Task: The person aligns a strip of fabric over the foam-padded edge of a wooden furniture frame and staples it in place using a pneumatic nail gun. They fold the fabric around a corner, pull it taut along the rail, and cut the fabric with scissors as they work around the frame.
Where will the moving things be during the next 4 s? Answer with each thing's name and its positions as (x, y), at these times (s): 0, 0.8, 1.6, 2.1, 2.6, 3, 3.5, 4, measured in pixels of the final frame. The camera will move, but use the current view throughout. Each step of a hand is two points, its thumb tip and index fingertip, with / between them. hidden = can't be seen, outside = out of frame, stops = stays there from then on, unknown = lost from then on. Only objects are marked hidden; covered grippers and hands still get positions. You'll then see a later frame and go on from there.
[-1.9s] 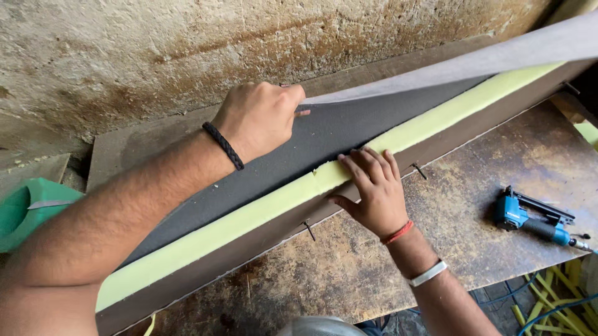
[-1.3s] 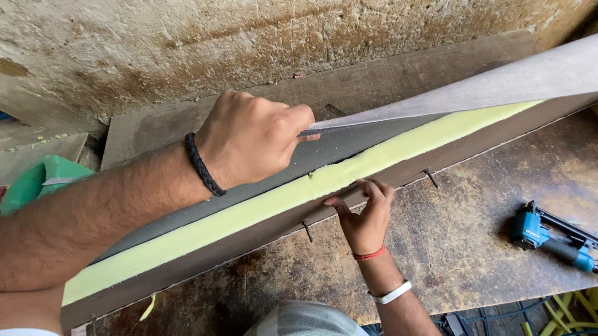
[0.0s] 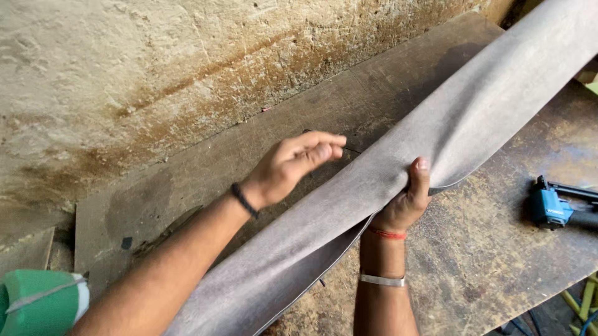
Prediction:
grey fabric strip: (374, 177) (391, 163) (402, 163) (390, 145) (385, 148) (385, 146) (411, 140) (449, 108)
foam-padded brown wooden frame: (336, 247) (385, 214) (397, 225) (379, 217) (360, 232) (361, 233) (408, 199) (419, 182)
blue pneumatic staple gun: (565, 206) (565, 206) (565, 206) (563, 207) (411, 247) (411, 241) (474, 232) (485, 227)
left hand: (329, 159)/(342, 161) (367, 186)/(393, 159) (370, 192)/(394, 176) (357, 182)/(380, 168) (361, 186)/(383, 170) (358, 195)/(384, 170) (389, 201)/(394, 144) (406, 128)/(384, 138)
right hand: (424, 161)/(407, 161) (384, 181)/(373, 182) (427, 216)/(429, 212) (521, 232)/(541, 189) (384, 252)/(386, 240) (378, 240)/(378, 232) (429, 226)/(438, 205) (513, 74)/(489, 81)

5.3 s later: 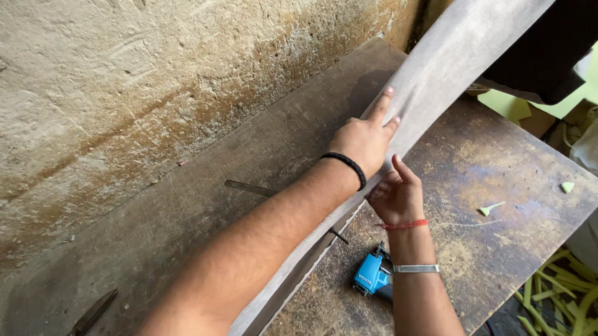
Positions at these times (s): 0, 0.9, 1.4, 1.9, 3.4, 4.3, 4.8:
grey fabric strip: (388, 140) (357, 199) (343, 196) (357, 195) (312, 144) (342, 146) (344, 141)
foam-padded brown wooden frame: (327, 233) (346, 225) (324, 251) (335, 227) (306, 232) (311, 251) (307, 253)
blue pneumatic staple gun: (380, 277) (380, 277) (380, 277) (380, 277) (380, 277) (392, 282) (401, 214)
left hand: (388, 132)/(397, 106) (316, 239)/(320, 202) (331, 228)/(321, 184) (393, 196)/(402, 141) (310, 166)/(329, 134) (341, 168)/(355, 151) (337, 169)/(351, 152)
right hand: (396, 160)/(374, 158) (412, 157)/(399, 161) (403, 141)/(395, 146) (409, 159)/(394, 149) (348, 132)/(347, 141) (367, 282)/(370, 258) (364, 211)/(365, 207)

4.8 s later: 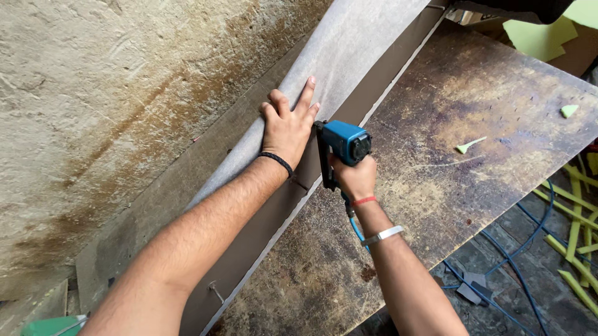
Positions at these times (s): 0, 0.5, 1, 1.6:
grey fabric strip: (304, 93) (303, 94) (273, 143) (287, 150)
foam-padded brown wooden frame: (280, 201) (279, 204) (281, 200) (275, 215)
blue pneumatic staple gun: (340, 152) (339, 161) (375, 193) (373, 203)
left hand: (300, 122)/(315, 103) (298, 126)/(315, 104) (263, 173)/(255, 122) (271, 177)/(262, 141)
right hand: (333, 159)/(335, 155) (328, 163)/(330, 163) (351, 195)/(367, 174) (317, 142)/(316, 147)

